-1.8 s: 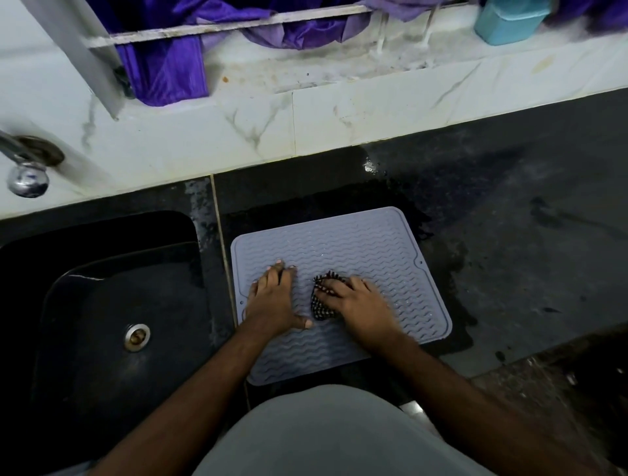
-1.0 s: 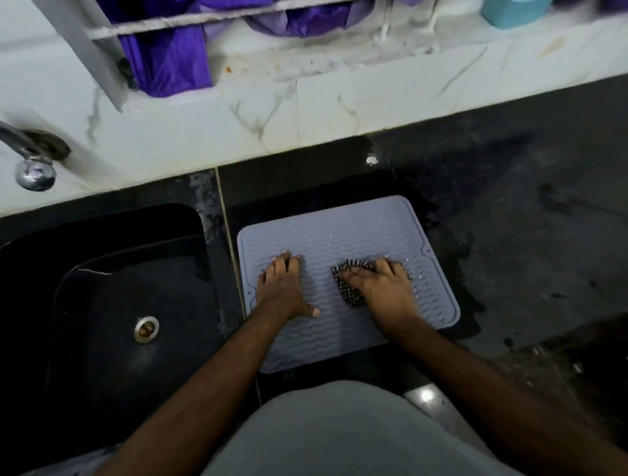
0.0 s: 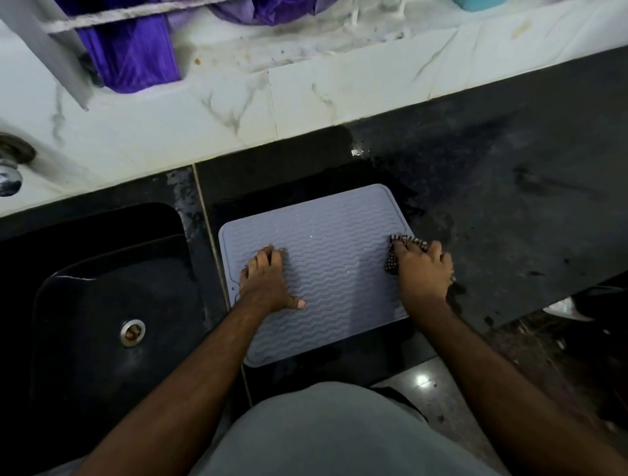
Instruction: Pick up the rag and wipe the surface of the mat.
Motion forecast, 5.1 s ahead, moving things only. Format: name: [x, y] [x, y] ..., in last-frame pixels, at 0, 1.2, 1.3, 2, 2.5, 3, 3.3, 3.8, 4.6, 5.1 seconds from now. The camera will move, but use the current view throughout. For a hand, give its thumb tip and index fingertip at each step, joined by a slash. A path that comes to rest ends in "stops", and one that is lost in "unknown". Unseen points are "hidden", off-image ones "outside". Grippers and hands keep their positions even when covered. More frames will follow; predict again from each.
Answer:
black-and-white checkered rag: [409, 255] [323, 277] [316, 274] [301, 278] [250, 293] [242, 300] [246, 306] [280, 298] [292, 290] [318, 279]
left hand: [305, 303]/[277, 246] [281, 314]/[245, 268] [270, 325]/[233, 277] [270, 327]/[229, 276] [241, 337]/[228, 281] [240, 338]/[231, 262] [239, 338]/[229, 264] [237, 339]/[229, 266] [296, 319]/[273, 255] [297, 320]/[270, 254]
right hand: [412, 261]/[402, 243] [329, 279]/[320, 262] [325, 275]/[318, 260] [302, 274]/[297, 265] [249, 290]/[246, 283] [229, 310]/[235, 289] [238, 320]/[244, 303] [282, 295]/[280, 286] [287, 296]/[286, 287] [314, 286]/[304, 271]

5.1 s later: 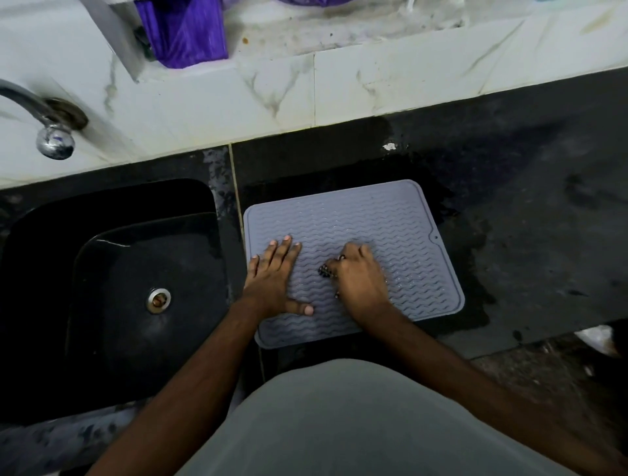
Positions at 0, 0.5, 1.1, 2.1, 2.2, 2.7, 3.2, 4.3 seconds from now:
black-and-white checkered rag: [341, 272] [375, 265] [411, 257] [439, 266] [431, 272] [408, 282] [413, 267] [388, 260]
right hand: [337, 278]/[328, 262] [377, 267]/[371, 259] [415, 256]/[411, 248] [447, 243]/[457, 246] [432, 249]/[436, 254] [415, 260]/[419, 247] [394, 276]/[402, 253] [381, 259]/[370, 254]

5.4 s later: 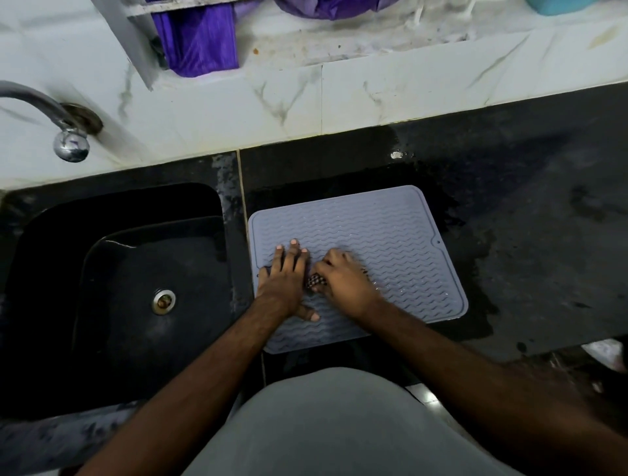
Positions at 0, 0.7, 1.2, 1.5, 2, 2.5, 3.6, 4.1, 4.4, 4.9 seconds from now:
black-and-white checkered rag: [329, 281] [293, 283] [275, 302] [313, 298] [357, 292] [315, 304] [329, 291] [366, 286] [366, 287] [407, 278]
left hand: [318, 321]/[303, 248] [279, 321]/[265, 257] [278, 323]/[264, 256] [277, 324]/[262, 255] [273, 324]/[261, 255] [275, 324]/[260, 255] [273, 325]/[260, 256] [273, 318]/[263, 255] [357, 314]/[339, 256] [355, 321]/[337, 261]
right hand: [316, 286]/[315, 268] [278, 290]/[282, 272] [271, 307]/[265, 294] [300, 294]/[299, 278] [344, 284]/[340, 275] [295, 292]/[297, 264] [329, 292]/[311, 287] [371, 289]/[358, 277] [366, 297]/[357, 280] [409, 285]/[402, 273]

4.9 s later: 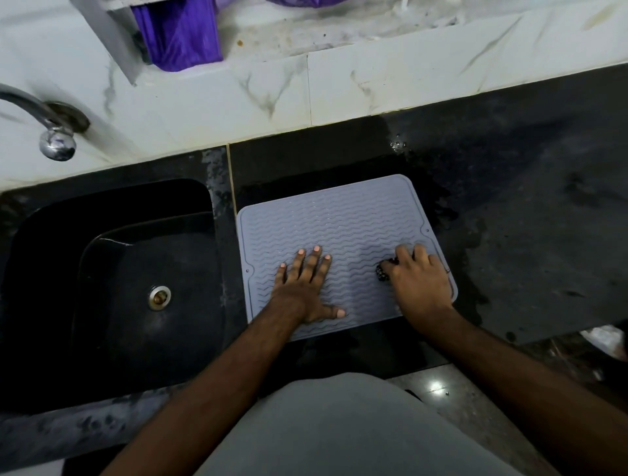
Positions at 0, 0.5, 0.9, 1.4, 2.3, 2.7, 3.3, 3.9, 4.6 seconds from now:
black-and-white checkered rag: [395, 270] [417, 265] [434, 261] [449, 290] [436, 260] [457, 266] [427, 268] [433, 274] [412, 282]
right hand: [397, 277]/[390, 265] [416, 269]/[407, 256] [437, 263]/[428, 250] [454, 267]/[445, 270] [449, 257]/[450, 234] [485, 242]/[462, 242] [415, 294]/[415, 272] [441, 289]/[437, 267] [411, 289]/[401, 275]

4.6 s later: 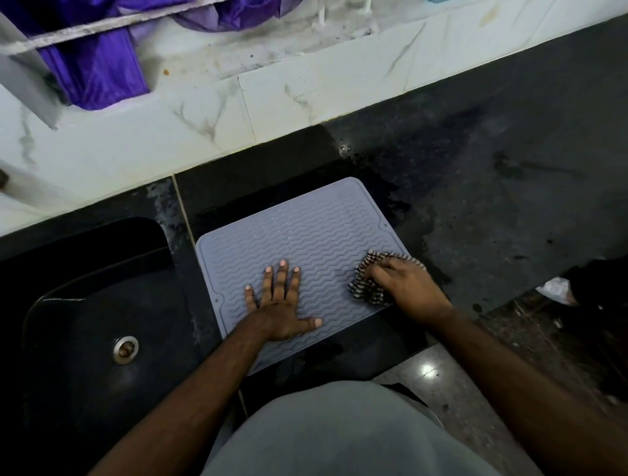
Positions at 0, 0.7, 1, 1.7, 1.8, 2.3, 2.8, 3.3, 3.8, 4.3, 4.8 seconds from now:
black-and-white checkered rag: [381, 277] [390, 273] [368, 280] [338, 291] [334, 292] [315, 302] [296, 309] [259, 325] [256, 327] [245, 345] [275, 296]
left hand: [322, 324]/[297, 270] [322, 324]/[296, 270] [323, 324]/[296, 269] [324, 324]/[296, 266] [324, 324]/[295, 267] [313, 327]/[278, 270] [271, 353]/[234, 294] [271, 355]/[230, 295] [245, 374]/[212, 313] [242, 377]/[211, 317] [237, 355]/[208, 309]
right hand: [381, 284]/[369, 272] [391, 294]/[381, 270] [374, 305]/[359, 278] [339, 310]/[328, 288] [337, 312]/[323, 289] [316, 327]/[305, 300] [308, 330]/[284, 310] [268, 346]/[247, 326] [266, 349]/[247, 333] [255, 363]/[235, 353] [267, 288]/[269, 271]

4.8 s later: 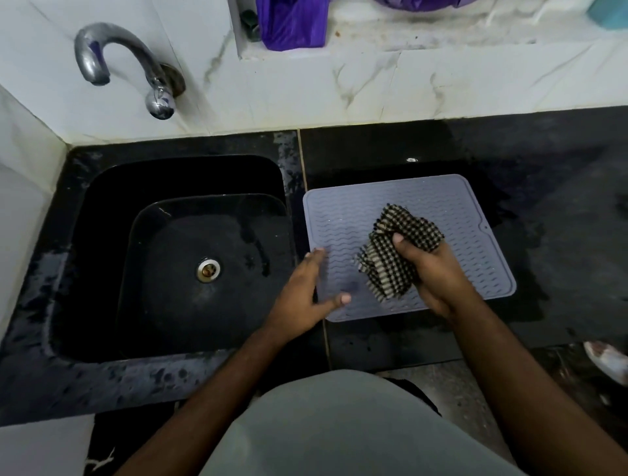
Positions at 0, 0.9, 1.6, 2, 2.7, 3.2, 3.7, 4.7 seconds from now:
black-and-white checkered rag: [396, 251] [378, 276] [339, 291] [381, 279] [365, 278] [374, 275] [430, 274] [441, 276]
left hand: [349, 292]/[324, 247] [337, 272]/[338, 269] [343, 310]/[322, 244] [342, 308]/[325, 246] [339, 312]/[330, 247] [337, 310]/[330, 250] [336, 287]/[335, 241] [328, 282]/[335, 242]
right hand: [394, 241]/[396, 228] [373, 293]/[376, 264] [333, 309]/[319, 287] [392, 290]/[363, 279] [364, 294]/[354, 278] [370, 286]/[355, 278] [428, 289]/[412, 271] [453, 281]/[429, 267]

